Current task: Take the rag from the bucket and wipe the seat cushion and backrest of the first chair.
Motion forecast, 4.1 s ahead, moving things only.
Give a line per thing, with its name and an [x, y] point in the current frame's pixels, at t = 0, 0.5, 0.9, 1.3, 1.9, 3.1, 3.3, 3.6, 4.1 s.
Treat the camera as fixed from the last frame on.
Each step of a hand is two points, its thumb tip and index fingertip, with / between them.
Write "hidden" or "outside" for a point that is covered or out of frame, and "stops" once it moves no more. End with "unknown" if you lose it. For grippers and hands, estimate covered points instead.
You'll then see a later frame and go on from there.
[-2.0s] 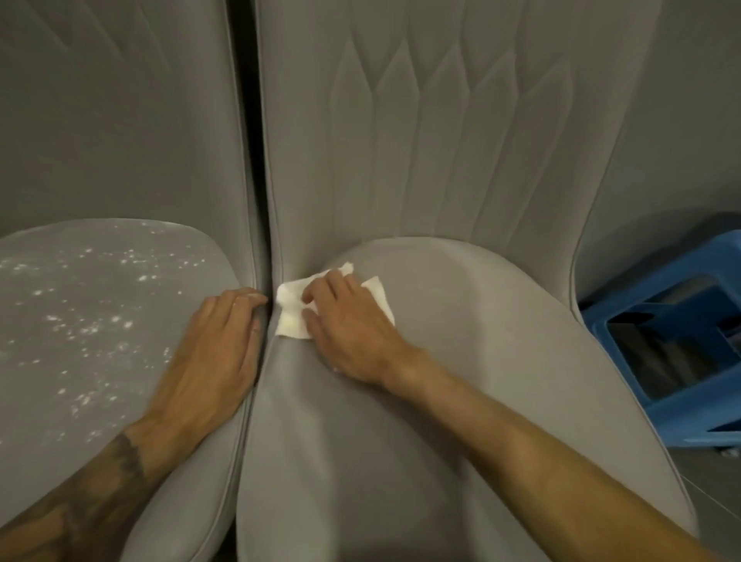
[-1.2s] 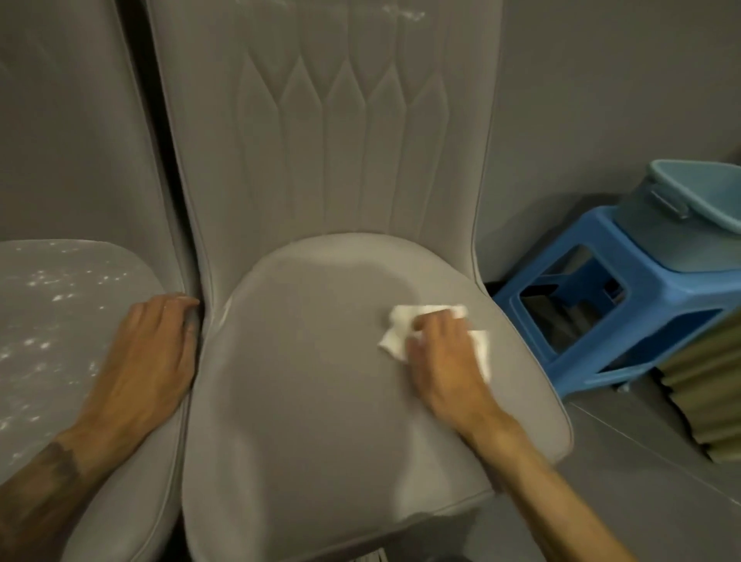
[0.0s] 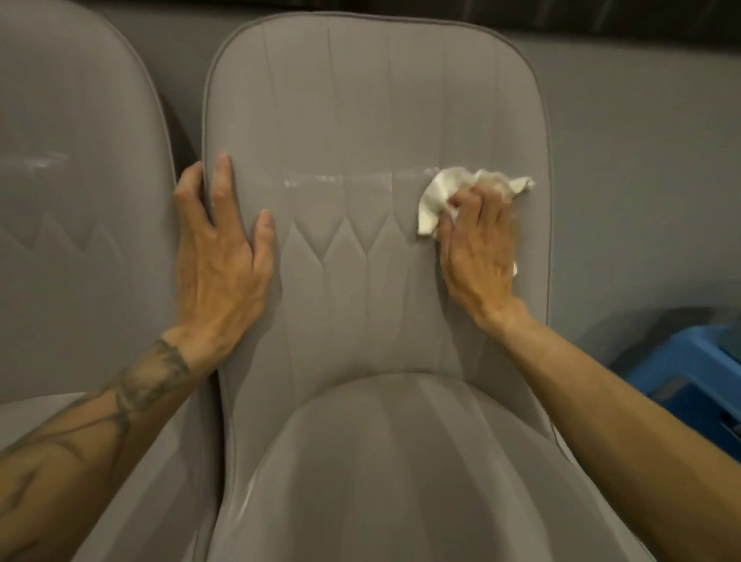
white rag: [459, 195] [450, 199] [475, 152] [507, 133] [499, 251] [457, 220] [454, 162] [430, 185] [421, 166]
left hand: [262, 212]/[216, 161] [254, 206]/[213, 152] [250, 207]/[212, 150] [248, 209]/[211, 153] [241, 203]/[203, 150] [246, 204]/[208, 151] stops
right hand: [450, 210]/[459, 204] [442, 220]/[450, 211] [464, 168]/[474, 160] [500, 148]/[512, 148] [489, 265]/[499, 256] [445, 233]/[458, 223] [441, 182]/[452, 168] [422, 200]/[434, 191] [408, 182]/[420, 173]

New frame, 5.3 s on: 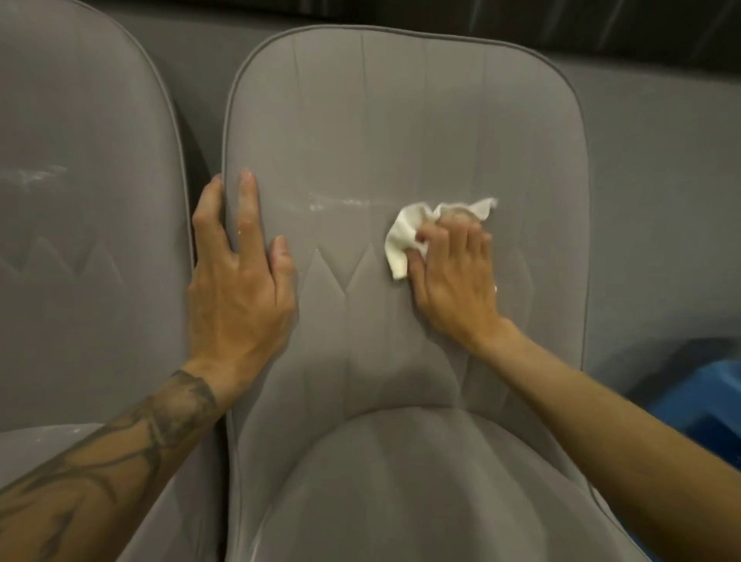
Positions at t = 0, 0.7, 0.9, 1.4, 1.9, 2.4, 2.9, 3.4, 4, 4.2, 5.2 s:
white rag: [426, 227] [451, 198] [427, 279] [407, 354] [401, 307] [383, 206] [372, 100] [367, 109] [352, 263] [382, 154] [356, 311]
right hand: [414, 246]/[424, 235] [436, 219]/[448, 204] [419, 299]/[426, 281] [408, 365]/[401, 353] [399, 321]/[397, 304] [371, 222]/[383, 211] [361, 125]/[373, 122] [360, 128]/[374, 127] [339, 282]/[346, 263] [372, 178]/[384, 164] [346, 327]/[350, 309]

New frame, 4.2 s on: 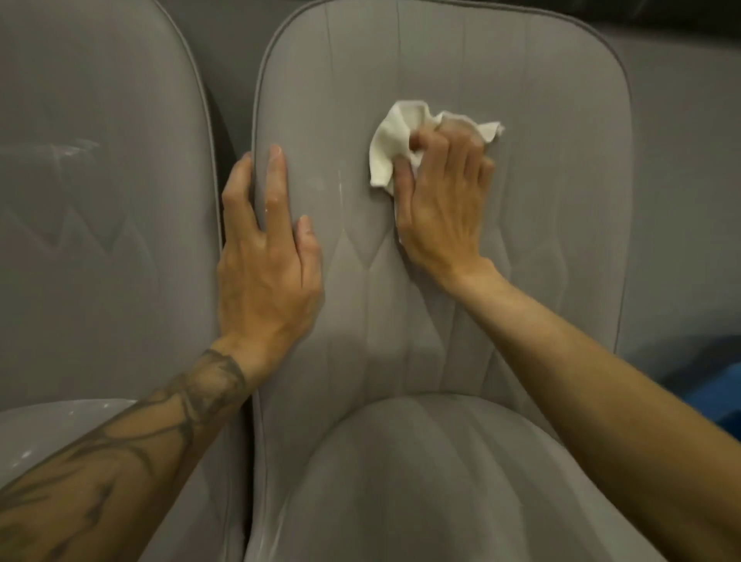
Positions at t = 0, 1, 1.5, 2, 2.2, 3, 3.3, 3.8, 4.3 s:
white rag: [415, 133] [381, 296] [354, 206] [323, 147] [317, 17] [293, 57] [288, 102] [292, 85] [278, 127]
left hand: [298, 220]/[265, 151] [299, 219]/[265, 152] [296, 217]/[266, 152] [223, 202]/[152, 133] [224, 201]/[154, 131] [208, 206]/[152, 137] stops
right hand: [403, 158]/[416, 143] [369, 312]/[375, 294] [339, 218]/[353, 201] [312, 168]/[323, 160] [311, 34]/[330, 38] [286, 80]/[308, 73] [281, 131]/[298, 119] [285, 104]/[307, 101] [272, 146]/[295, 139]

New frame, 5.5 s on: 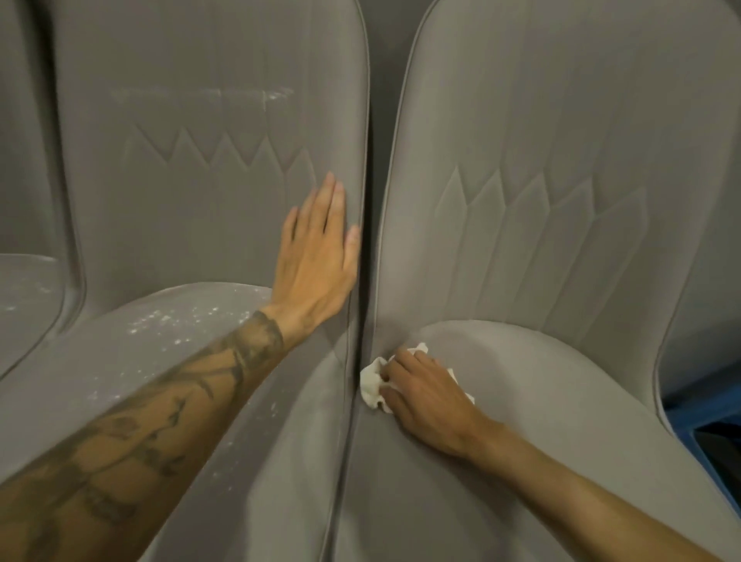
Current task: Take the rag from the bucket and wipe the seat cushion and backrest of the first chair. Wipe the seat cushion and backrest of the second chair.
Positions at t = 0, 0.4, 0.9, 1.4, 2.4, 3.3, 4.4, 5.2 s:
white rag: [391, 375] [393, 376] [391, 381] [372, 427] [264, 410] [254, 348] [254, 323] [248, 326]
left hand: [350, 229]/[335, 185] [332, 361]/[321, 324] [288, 414]/[293, 370] [214, 512]/[233, 473] [148, 430]/[167, 397] [89, 342]/[109, 333] [66, 341]/[86, 332] [66, 341]/[81, 332]
right hand: [385, 385]/[387, 384] [389, 382]/[381, 380] [385, 378]/[391, 372] [365, 426]/[377, 417] [254, 410]/[274, 403] [245, 346]/[263, 343] [245, 321]/[260, 324] [239, 327]/[257, 327]

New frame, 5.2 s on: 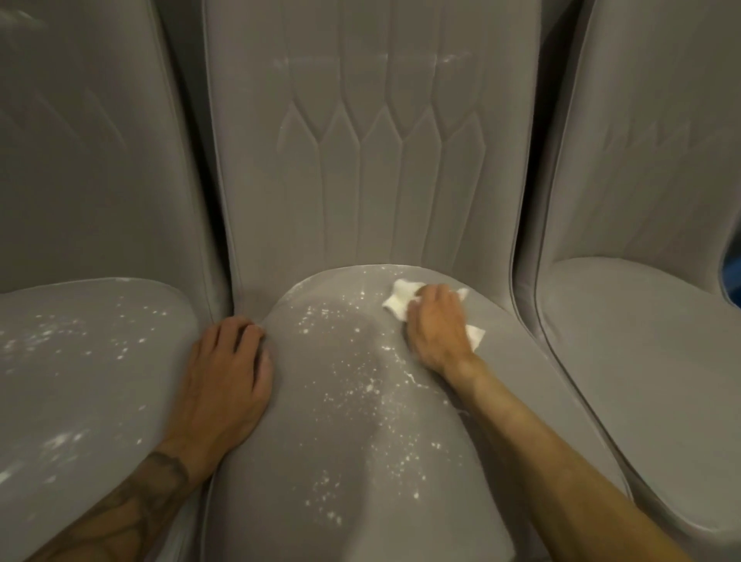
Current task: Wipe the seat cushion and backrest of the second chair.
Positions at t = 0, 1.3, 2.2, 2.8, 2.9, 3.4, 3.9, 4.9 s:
white rag: [417, 301] [362, 318] [332, 312] [301, 320] [299, 339] [367, 329] [451, 324] [422, 398]
right hand: [415, 303]/[420, 301] [361, 315]/[366, 310] [329, 311]/[332, 303] [296, 321]/[300, 311] [293, 343]/[296, 333] [364, 331]/[366, 321] [450, 319]/[454, 313] [422, 400]/[423, 394]

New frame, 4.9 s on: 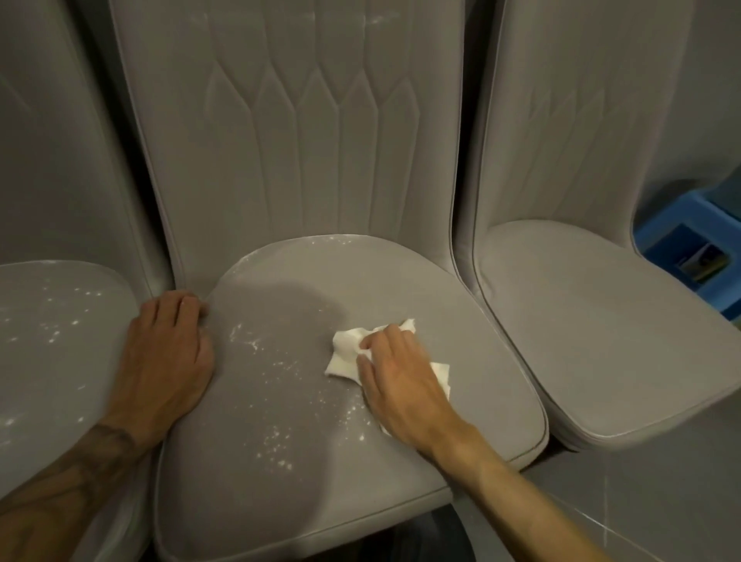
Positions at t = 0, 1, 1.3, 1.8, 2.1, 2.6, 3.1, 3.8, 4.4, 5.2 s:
white rag: [368, 355] [422, 366] [373, 387] [384, 354] [357, 340] [349, 281] [320, 280] [242, 293] [208, 339] [262, 358]
left hand: [198, 333]/[197, 321] [197, 332]/[195, 322] [196, 333]/[194, 323] [198, 333]/[196, 323] [196, 334]/[195, 324] [198, 333]/[199, 324] [197, 332]/[200, 325] [159, 395]/[151, 377] [146, 398]/[150, 377] [154, 401]/[147, 386]
right hand: [367, 356]/[369, 351] [422, 367]/[421, 368] [373, 388]/[373, 387] [388, 352]/[389, 353] [357, 342]/[361, 339] [349, 277]/[357, 275] [317, 277]/[326, 273] [240, 289]/[249, 283] [203, 337]/[210, 327] [256, 357]/[269, 345]

